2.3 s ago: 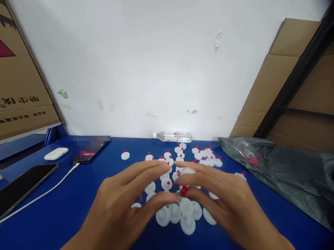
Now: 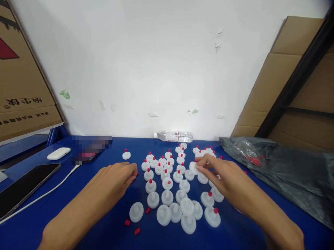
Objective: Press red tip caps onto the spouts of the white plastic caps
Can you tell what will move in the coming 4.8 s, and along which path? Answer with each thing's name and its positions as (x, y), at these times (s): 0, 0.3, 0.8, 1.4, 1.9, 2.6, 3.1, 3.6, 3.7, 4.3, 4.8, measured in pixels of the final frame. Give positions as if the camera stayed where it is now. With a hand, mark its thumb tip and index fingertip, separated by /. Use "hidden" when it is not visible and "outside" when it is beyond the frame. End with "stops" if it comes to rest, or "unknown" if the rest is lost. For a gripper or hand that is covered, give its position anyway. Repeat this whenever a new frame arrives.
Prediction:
white plastic spout cap: (195, 167) (193, 164) (179, 180) (175, 176) (176, 178) (186, 195) (197, 171) (198, 183) (197, 185) (195, 190) (194, 191)
small red tip cap: hidden hidden hidden hidden (163, 175) (170, 191) (189, 174) (193, 178) (192, 179) (195, 182) (198, 184)
left hand: (130, 175)/(130, 182) (140, 169)/(139, 175) (154, 185)/(173, 183) (157, 180)/(171, 179) (164, 180)/(168, 177) (166, 188)/(169, 202) (138, 177)/(144, 177) (125, 187)/(138, 179) (126, 186)/(139, 181) unknown
right hand: (198, 166)/(198, 171) (198, 164)/(200, 168) (176, 183)/(173, 182) (175, 184)/(164, 168) (176, 188)/(173, 170) (182, 198)/(183, 185) (192, 174)/(190, 172) (194, 178)/(193, 182) (194, 180)/(193, 184) (196, 182)/(195, 187) (200, 178)/(196, 181)

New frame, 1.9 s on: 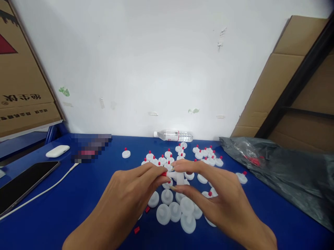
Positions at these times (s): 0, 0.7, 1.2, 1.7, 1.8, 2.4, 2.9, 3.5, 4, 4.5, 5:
white plastic spout cap: (178, 178) (190, 195) (199, 170) (199, 182) (198, 184) (195, 189) stops
small red tip cap: (164, 174) (171, 190) (190, 173) (193, 177) (193, 179) (195, 182) (198, 184) stops
white spout cap with red tip: (203, 179) (203, 179) (203, 179) (203, 179) (203, 179) (203, 179) (203, 179) (204, 181) (201, 176) (199, 168) (196, 170)
left hand: (164, 179)/(168, 176) (167, 187)/(170, 201) (138, 176)/(144, 176) (125, 186)/(138, 178) (126, 185)/(138, 179) unknown
right hand: (177, 187)/(175, 170) (183, 198)/(185, 185) (193, 174)/(191, 171) (195, 178)/(193, 182) (195, 179)/(193, 183) (196, 182)/(195, 187) (200, 178)/(196, 180) (207, 185)/(196, 175) (202, 177)/(198, 175) (197, 169)/(198, 166) (192, 171)/(192, 167)

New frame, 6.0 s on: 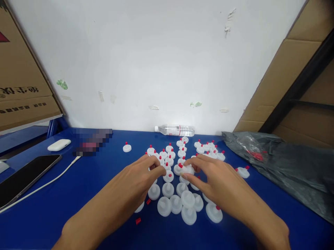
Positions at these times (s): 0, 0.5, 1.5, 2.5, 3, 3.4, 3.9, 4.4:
white spout cap with red tip: (187, 171) (183, 170) (184, 169) (184, 171) (183, 173) (183, 174) (184, 175) (184, 177)
small red tip cap: hidden hidden hidden (169, 172) (171, 175) (171, 176) (172, 177) (173, 178)
left hand: (139, 180)/(163, 180) (156, 184)/(178, 188) (161, 172)/(179, 176) (171, 174)/(169, 178) (171, 176)/(165, 188) (166, 176)/(166, 191) (168, 178)/(168, 192) (166, 181)/(168, 194)
right hand: (183, 172)/(184, 168) (181, 178)/(178, 167) (179, 181)/(176, 160) (181, 183)/(175, 164) (179, 182)/(172, 167) (178, 183)/(172, 167) (180, 184)/(174, 170) (179, 184)/(174, 171)

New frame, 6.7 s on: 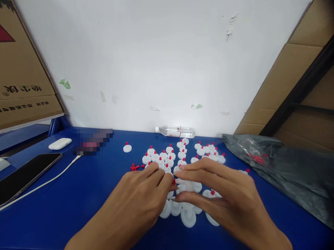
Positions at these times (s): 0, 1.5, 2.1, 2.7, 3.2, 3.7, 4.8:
white spout cap with red tip: (188, 185) (190, 186) (190, 185) (196, 189) (199, 188) (199, 190) (211, 214)
small red tip cap: (174, 182) (170, 185) (172, 186) (176, 188) (180, 190) (181, 193) (194, 209)
left hand: (152, 182)/(167, 196) (177, 194)/(165, 200) (175, 191)/(164, 203) (178, 194)/(172, 201) (189, 195)/(172, 205) (188, 198)/(174, 209) (203, 218)/(182, 225)
right hand: (179, 194)/(176, 177) (176, 209)/(186, 179) (178, 198)/(182, 181) (178, 185)/(184, 190) (186, 179)/(189, 188) (189, 181)/(190, 192) (224, 192)/(224, 232)

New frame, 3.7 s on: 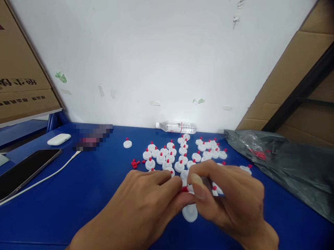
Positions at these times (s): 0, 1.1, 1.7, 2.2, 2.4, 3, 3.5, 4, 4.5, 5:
white spout cap with red tip: (204, 186) (217, 212) (216, 214) (200, 190) (204, 182) (200, 169) (199, 168) (195, 166) (191, 170) hidden
small red tip cap: (183, 189) (198, 206) (201, 210) (185, 187) (181, 183) (171, 174) hidden hidden hidden hidden
left hand: (192, 195)/(177, 205) (209, 216)/(185, 221) (210, 221)/(190, 229) (193, 194)/(188, 198) (180, 180)/(185, 182) (175, 175)/(181, 175) (166, 170)/(156, 195) (169, 170)/(158, 193) (171, 173)/(161, 193) (174, 175)/(165, 195)
right hand: (192, 177)/(193, 188) (233, 190)/(233, 231) (225, 186)/(225, 229) (202, 174)/(194, 193) (181, 176)/(182, 172) (190, 175)/(188, 170) (183, 170)/(190, 169) (185, 165)/(185, 165) (183, 173)/(181, 171) (183, 175)/(183, 176)

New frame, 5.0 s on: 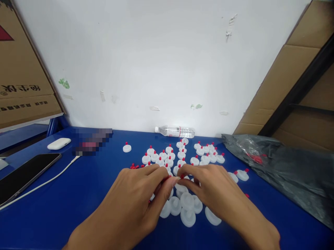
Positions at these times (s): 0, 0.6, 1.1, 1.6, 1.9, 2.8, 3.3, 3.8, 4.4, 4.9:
white spout cap with red tip: hidden hidden hidden (188, 167) (189, 171) (206, 181) stops
white plastic spout cap: (187, 201) (187, 201) (187, 201) (187, 201) (187, 201) (187, 201) (187, 201) (187, 201) (191, 169) (182, 171)
white plastic spout cap: (197, 204) (197, 204) (197, 204) (197, 204) (197, 204) (197, 204) (197, 204) (199, 202) (203, 209) (203, 209)
left hand: (172, 179)/(163, 198) (184, 197)/(183, 206) (183, 192)/(181, 202) (168, 172)/(170, 178) (159, 164)/(172, 159) (162, 165)/(168, 165) (159, 166)/(169, 168) (161, 167)/(170, 168) (170, 176)/(179, 174) (168, 174)/(178, 169)
right hand: (181, 179)/(181, 181) (183, 183)/(177, 186) (183, 178)/(179, 182) (189, 163)/(185, 164) (194, 166)/(190, 168) (211, 170)/(206, 171) (194, 193)/(190, 188) (199, 194)/(199, 199) (187, 172)/(185, 169) (179, 177)/(174, 164)

